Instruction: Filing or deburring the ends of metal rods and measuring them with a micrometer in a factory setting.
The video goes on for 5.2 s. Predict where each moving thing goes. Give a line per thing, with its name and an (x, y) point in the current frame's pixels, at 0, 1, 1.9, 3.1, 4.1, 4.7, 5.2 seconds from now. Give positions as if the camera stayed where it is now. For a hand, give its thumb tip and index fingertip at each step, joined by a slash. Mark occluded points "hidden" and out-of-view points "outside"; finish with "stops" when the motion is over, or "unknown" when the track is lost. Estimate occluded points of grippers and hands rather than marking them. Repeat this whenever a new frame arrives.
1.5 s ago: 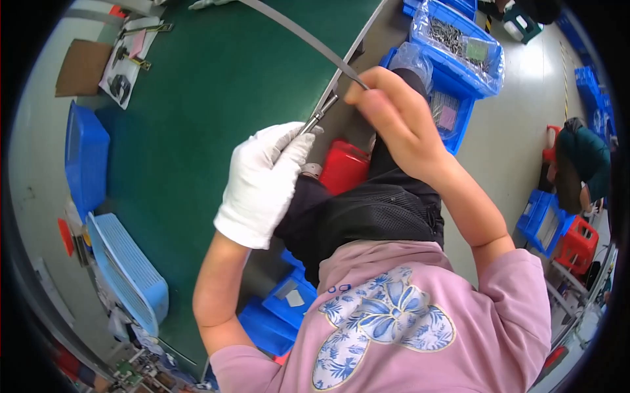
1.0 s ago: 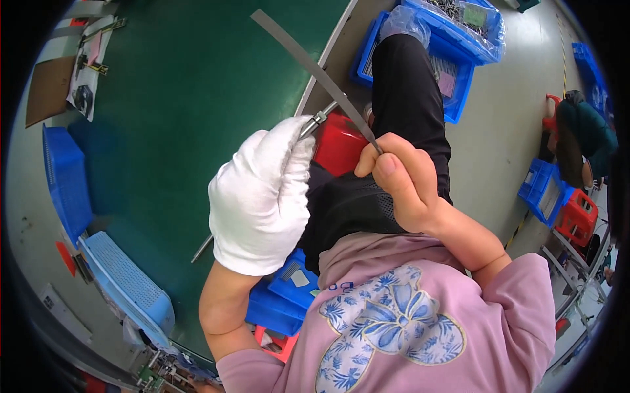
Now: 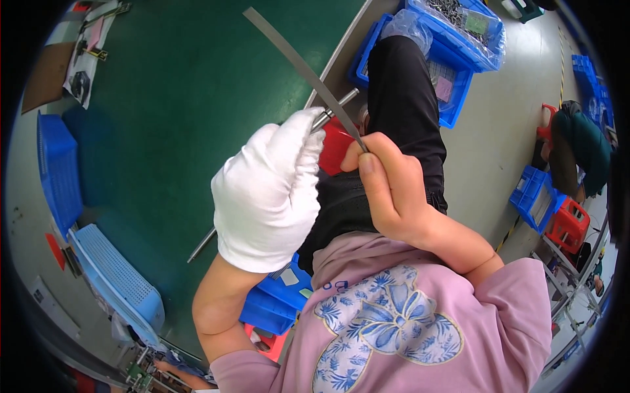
long steel rod with collar: (271, 169) (267, 167) (248, 159) (231, 131) (212, 162) (199, 189) (197, 207)
large flat file: (312, 78) (309, 76) (355, 90) (369, 105) outside hidden hidden
left hand: (314, 137)/(317, 119) (312, 132)/(311, 112) (290, 129)/(287, 107) (294, 107)/(294, 90) (258, 129)/(254, 117) (236, 159)/(236, 143) (227, 184)/(233, 158)
right hand: (359, 161)/(351, 157) (350, 152)/(353, 152) (396, 163)/(387, 115) (393, 150)/(382, 160) outside outside outside

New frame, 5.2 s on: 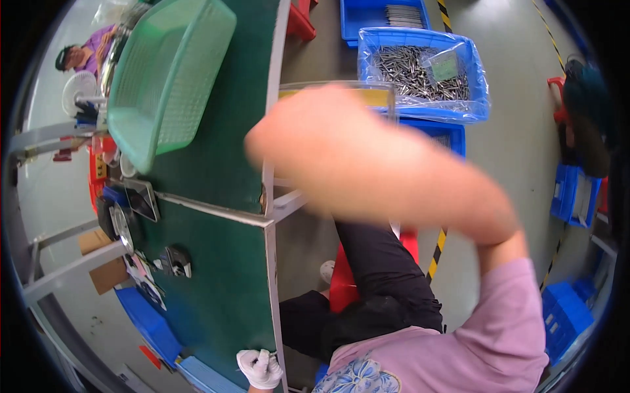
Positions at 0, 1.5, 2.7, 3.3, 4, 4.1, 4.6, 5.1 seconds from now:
long steel rod with collar: (258, 361) (257, 338) (256, 340) (227, 332) stops
small flat needle file: hidden (287, 333) (283, 335) (216, 298) stops
left hand: (268, 355)/(266, 350) (274, 322)/(265, 324) (271, 320)/(259, 320) (220, 313)/(198, 312) (313, 250)/(309, 247) (305, 251)/(302, 249) (288, 226)/(287, 228) (296, 211)/(289, 217)
right hand: (322, 175)/(305, 165) (333, 330)/(335, 327) (323, 335)/(324, 331) (397, 284)/(397, 274) (452, 233)/(454, 235) (437, 240)/(439, 241) (383, 297)/(382, 287) (381, 289)/(381, 280)

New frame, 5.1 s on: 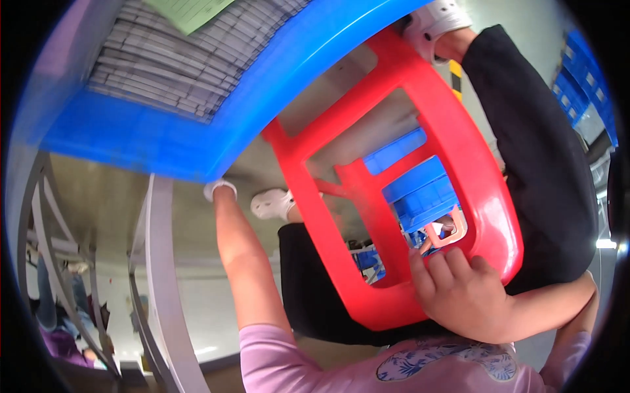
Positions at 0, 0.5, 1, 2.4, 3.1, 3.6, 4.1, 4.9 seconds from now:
left hand: (211, 169)/(216, 178) (252, 223)/(249, 221) unknown
right hand: (437, 280)/(426, 255) (390, 244)/(377, 209) unknown

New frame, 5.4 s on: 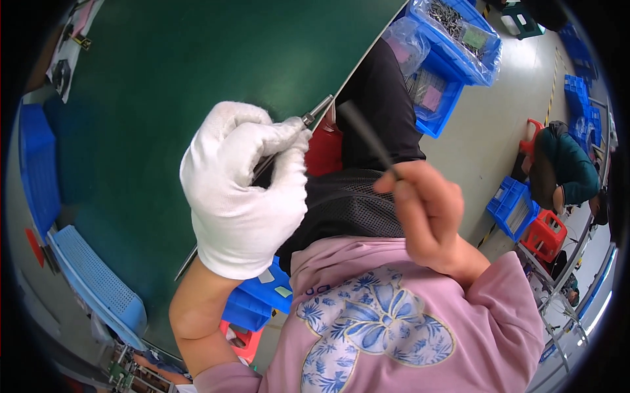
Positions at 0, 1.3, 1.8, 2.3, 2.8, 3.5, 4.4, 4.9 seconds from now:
long steel rod with collar: (251, 181) (234, 169) (230, 171) (226, 166) (243, 150) (224, 171) (234, 187) (234, 185)
small flat needle file: (385, 160) (373, 136) (356, 69) (374, 48) (401, 29) (361, 178) (330, 160) (325, 152)
left hand: (296, 134)/(289, 136) (287, 136)/(284, 131) (295, 135)/(297, 129) (340, 125)/(329, 121) (362, 115)/(353, 107) (290, 145)/(292, 142) (289, 147)/(291, 150) (289, 150)/(292, 153)
right hand: (399, 185)/(387, 176) (383, 170)/(376, 128) (338, 113)/(350, 50) (398, 73)/(409, 29) (429, 68)/(436, 25) (372, 186)/(361, 181) (343, 174)/(335, 167) (340, 168)/(333, 159)

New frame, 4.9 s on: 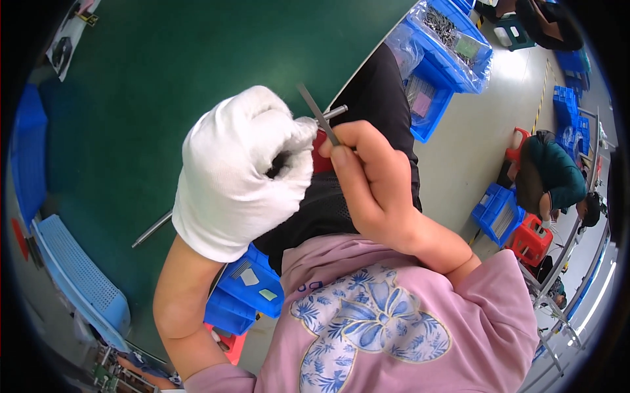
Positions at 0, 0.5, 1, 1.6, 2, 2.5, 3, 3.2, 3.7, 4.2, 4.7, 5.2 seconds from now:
long steel rod with collar: (236, 170) (237, 170) (236, 170) (249, 171) (259, 191) (248, 158) (255, 165) stops
small flat needle file: (333, 138) (331, 144) (364, 153) (374, 103) (401, 138) (376, 90) (404, 125) (373, 145) (356, 136) (348, 119) (352, 137) (352, 140)
left hand: (293, 137)/(299, 138) (292, 144)/(296, 141) (295, 137)/(297, 139) (307, 185)/(311, 179) (275, 150)/(337, 143) (302, 129)/(306, 108) (311, 137)/(328, 119) (309, 137)/(327, 117) (314, 142)/(326, 114) (308, 143)/(322, 115) (305, 137)/(319, 108) unknown
right hand: (341, 158)/(335, 150) (336, 161)/(333, 152) (364, 168)/(355, 163) (351, 122)/(358, 126) (375, 158)/(383, 159) (355, 102)/(360, 107) (395, 143)/(383, 151) (380, 164)/(365, 179) (361, 150)/(344, 168) (356, 136)/(339, 161) (355, 146)/(341, 168) (354, 147)/(341, 173)

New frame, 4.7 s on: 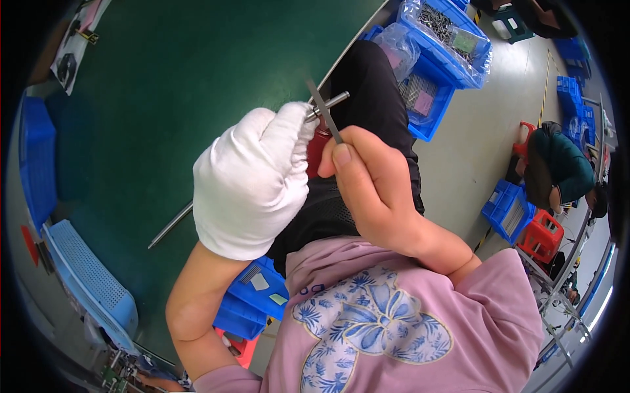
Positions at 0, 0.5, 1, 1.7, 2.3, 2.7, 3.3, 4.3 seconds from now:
small flat needle file: (336, 135) (335, 137) (326, 121) (337, 141) (335, 144) (380, 105) (328, 120) (333, 131)
right hand: (339, 143)/(328, 166) (338, 144)/(328, 171) (330, 142)/(322, 157) (332, 157)/(330, 166) (331, 158)/(330, 167) (378, 121)/(362, 146) (331, 135)/(321, 160) (345, 153)/(334, 177)

